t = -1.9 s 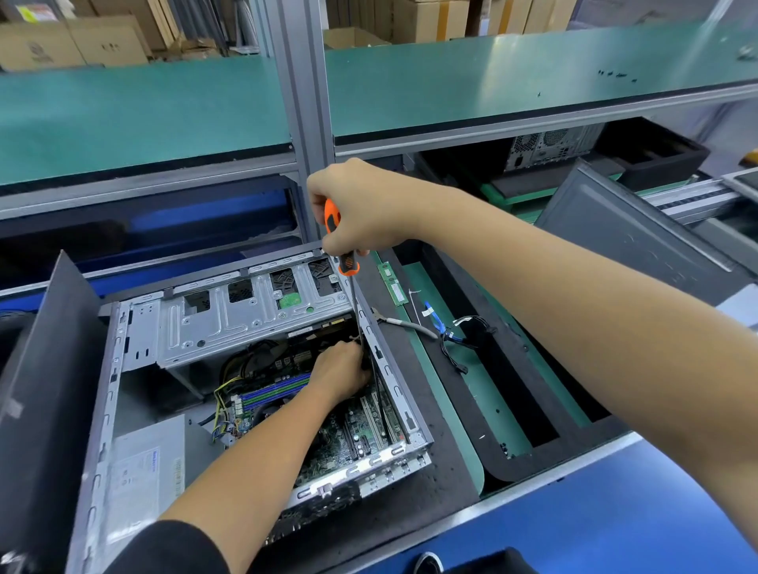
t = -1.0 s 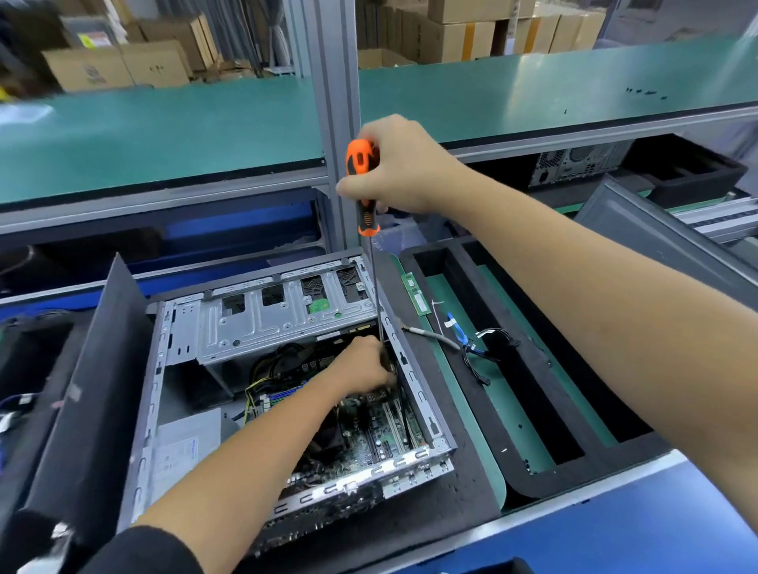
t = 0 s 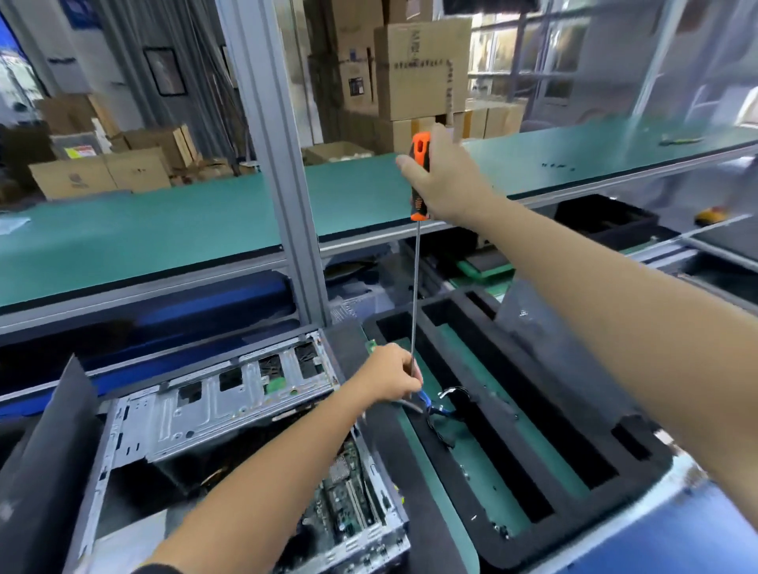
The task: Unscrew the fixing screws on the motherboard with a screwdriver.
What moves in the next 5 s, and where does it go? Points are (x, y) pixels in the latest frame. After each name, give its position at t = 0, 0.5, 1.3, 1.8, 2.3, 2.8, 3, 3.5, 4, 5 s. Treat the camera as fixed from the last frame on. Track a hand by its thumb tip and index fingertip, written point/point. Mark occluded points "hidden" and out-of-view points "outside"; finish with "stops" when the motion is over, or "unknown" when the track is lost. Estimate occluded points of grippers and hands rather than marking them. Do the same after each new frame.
long orange-and-black screwdriver: (419, 218) (486, 261) (317, 210) (148, 329) (193, 342) (233, 333) (236, 330) (198, 325) (213, 334) (311, 378)
open desktop computer case: (237, 471) (237, 471) (237, 471) (237, 471) (237, 471) (237, 471) (237, 471) (237, 471) (237, 471) (240, 494)
left hand: (410, 382)/(415, 386) (466, 428)/(474, 429) (356, 365)/(338, 404) (245, 474)/(204, 494) (265, 518)/(247, 489) (271, 471)/(258, 478) (271, 462)/(271, 464) (216, 442)/(219, 452) (205, 411)/(206, 416) (246, 428)/(225, 395)
right hand: (398, 152)/(423, 154) (469, 209)/(488, 210) (284, 134)/(306, 155) (95, 263)/(125, 263) (140, 285)/(173, 277) (178, 281)/(211, 275) (193, 273)/(219, 269) (132, 266)/(161, 255) (212, 347)/(215, 335) (302, 412)/(328, 356)

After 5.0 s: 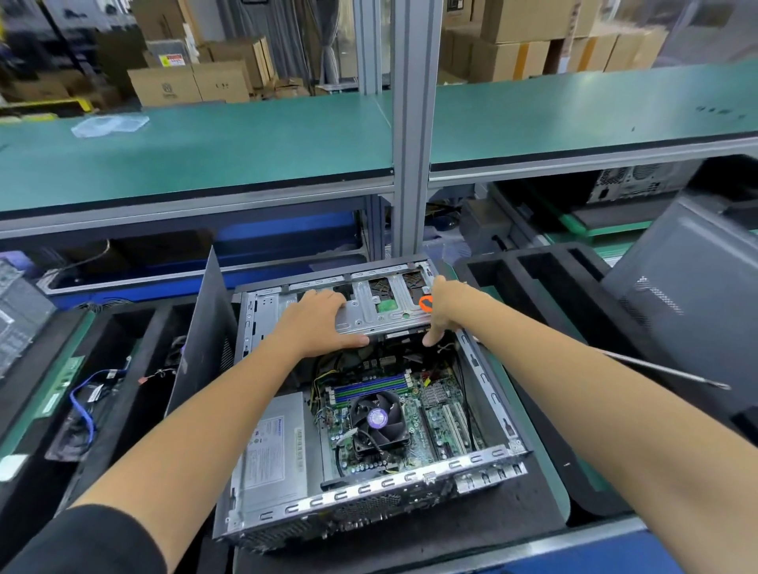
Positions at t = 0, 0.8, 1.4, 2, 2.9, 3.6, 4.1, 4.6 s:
long orange-and-black screwdriver: (426, 304) (428, 305) (427, 292) (425, 277) (446, 305) (440, 297) (394, 287) (389, 281)
open desktop computer case: (361, 393) (363, 395) (378, 387) (391, 378) (371, 382) (375, 385) (364, 390) (369, 388)
left hand: (367, 338)/(343, 305) (371, 337)/(349, 299) (380, 326)/(344, 301) (381, 314)/(342, 305) (334, 275)/(325, 272) (320, 282)/(306, 284) (271, 318)/(261, 322) (305, 299)/(293, 280)
right hand: (418, 334)/(443, 286) (457, 321)/(450, 312) (451, 301)/(447, 295) (449, 292)/(447, 285) (465, 306)/(469, 311) (463, 297)/(464, 299) (414, 283)/(416, 283) (407, 278)/(402, 272)

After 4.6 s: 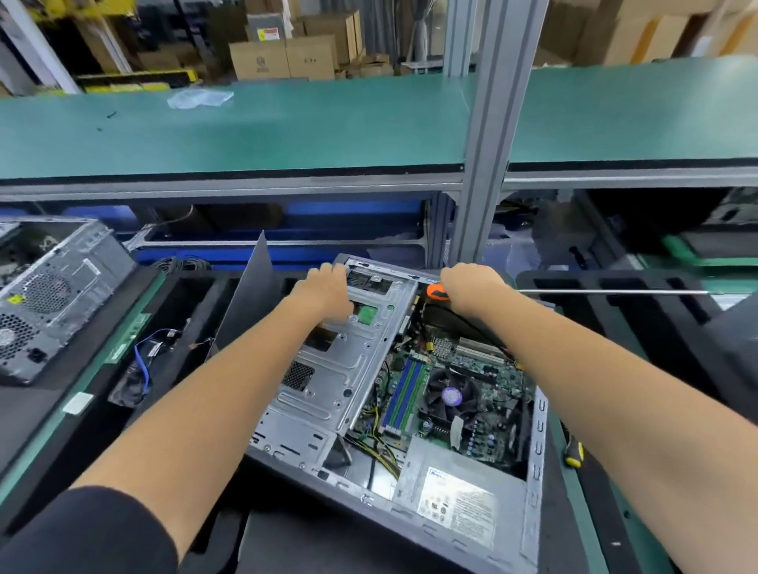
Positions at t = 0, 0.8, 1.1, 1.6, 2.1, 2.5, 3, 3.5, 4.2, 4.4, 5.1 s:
long orange-and-black screwdriver: (437, 292) (508, 299) (482, 287) (464, 281) (476, 110) (478, 95) (440, 214) (502, 213) (498, 233) stops
left hand: (344, 300)/(336, 276) (402, 273)/(379, 264) (377, 278)/(352, 266) (352, 287)/(331, 276) (420, 291)/(420, 293) (440, 305)/(440, 312) (424, 301)/(423, 308) (441, 330)/(449, 323) (444, 332)/(445, 336) (460, 318)/(460, 317) (486, 299)/(478, 308)
right hand: (457, 292)/(454, 284) (537, 310)/(529, 305) (508, 295)/(500, 289) (485, 289)/(479, 282) (446, 116)/(479, 126) (438, 91)/(465, 113) (409, 137)/(448, 165) (492, 151)/(528, 169) (479, 183)/(509, 202) (484, 190)/(512, 207) (486, 188)/(514, 204)

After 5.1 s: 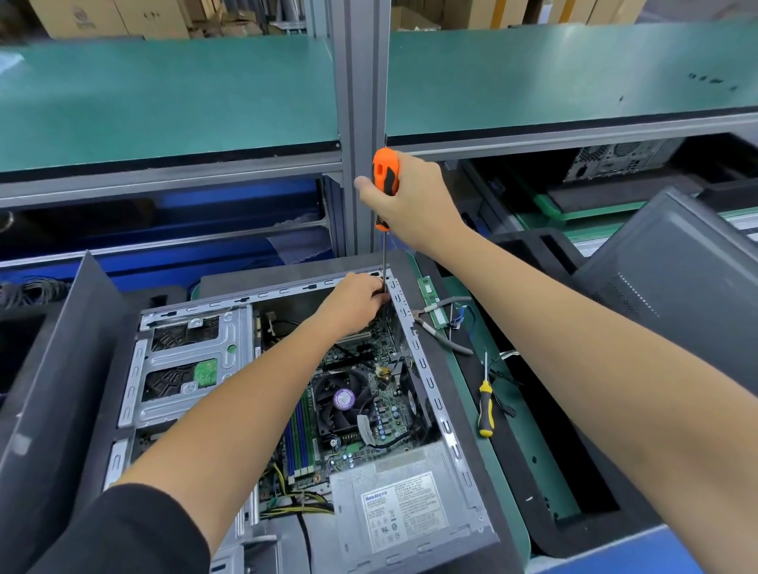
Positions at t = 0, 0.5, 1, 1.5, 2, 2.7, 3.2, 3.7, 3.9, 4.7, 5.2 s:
left hand: (385, 290)/(379, 300) (385, 291)/(373, 305) (385, 290)/(373, 302) (385, 295)/(367, 311) (386, 295)/(373, 310) (377, 271)/(377, 273) (379, 244)/(392, 255) (384, 244)/(383, 255) (382, 241)/(375, 250) (381, 245)/(395, 257) (395, 246)/(395, 259)
right hand: (358, 172)/(390, 190) (351, 188)/(379, 186) (350, 193)/(376, 175) (352, 178)/(383, 182) (362, 188)/(379, 195) (380, 190)/(372, 198) (377, 206)/(373, 193) (394, 190)/(376, 196) (340, 171)/(382, 176) (349, 192)/(362, 186) (380, 202)/(379, 197)

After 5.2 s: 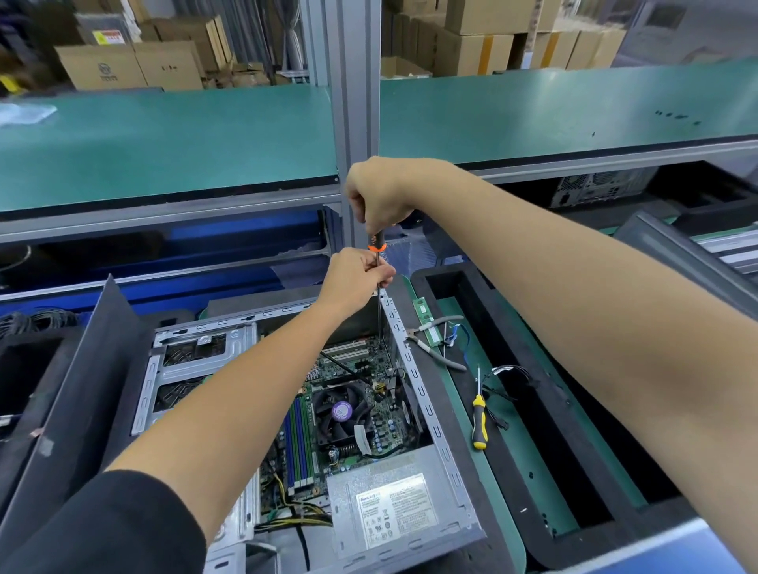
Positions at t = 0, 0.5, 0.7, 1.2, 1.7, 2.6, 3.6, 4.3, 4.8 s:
long orange-and-black screwdriver: (378, 246) (365, 246) (372, 249) (376, 247) (374, 251) (369, 246) (373, 221) (382, 216) (383, 179)
left hand: (387, 267)/(388, 279) (375, 278)/(380, 283) (381, 278)/(380, 283) (392, 279)/(370, 286) (383, 290)/(384, 292) (390, 286)/(371, 295) (362, 358)/(349, 345) (365, 372)/(353, 361) (364, 351)/(350, 365)
right hand: (372, 227)/(371, 222) (332, 205)/(361, 202) (338, 211)/(369, 206) (341, 206)/(376, 205) (383, 229)/(364, 232) (339, 220)/(362, 195) (356, 173)/(373, 156) (367, 162)/(385, 139) (371, 109)/(400, 104)

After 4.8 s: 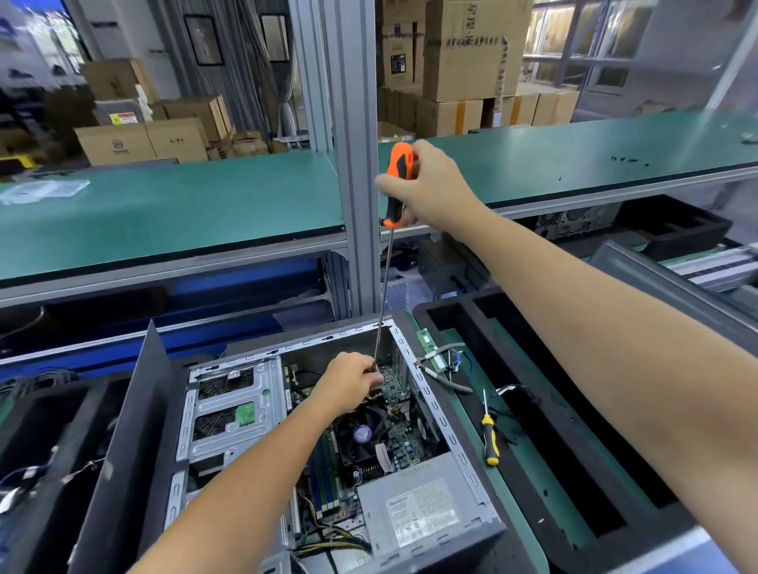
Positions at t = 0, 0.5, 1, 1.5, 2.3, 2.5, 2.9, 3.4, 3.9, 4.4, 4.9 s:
long orange-and-black screwdriver: (392, 224) (461, 181) (575, 259) (582, 271) (385, 214) (356, 240) (381, 261) (382, 273) (386, 287) stops
left hand: (380, 374)/(368, 387) (442, 356)/(432, 367) (529, 413)/(533, 415) (553, 419)/(545, 428) (391, 370)/(379, 379) (372, 381)/(364, 388) (384, 382)/(372, 385) (388, 377)/(387, 375) (397, 370)/(395, 372) stops
right hand: (381, 174)/(402, 169) (450, 115)/(470, 116) (561, 213)/(586, 214) (567, 226)/(590, 228) (363, 150)/(385, 141) (331, 186)/(354, 173) (365, 217)/(383, 206) (363, 241)/(380, 228) (365, 258)/(377, 244) stops

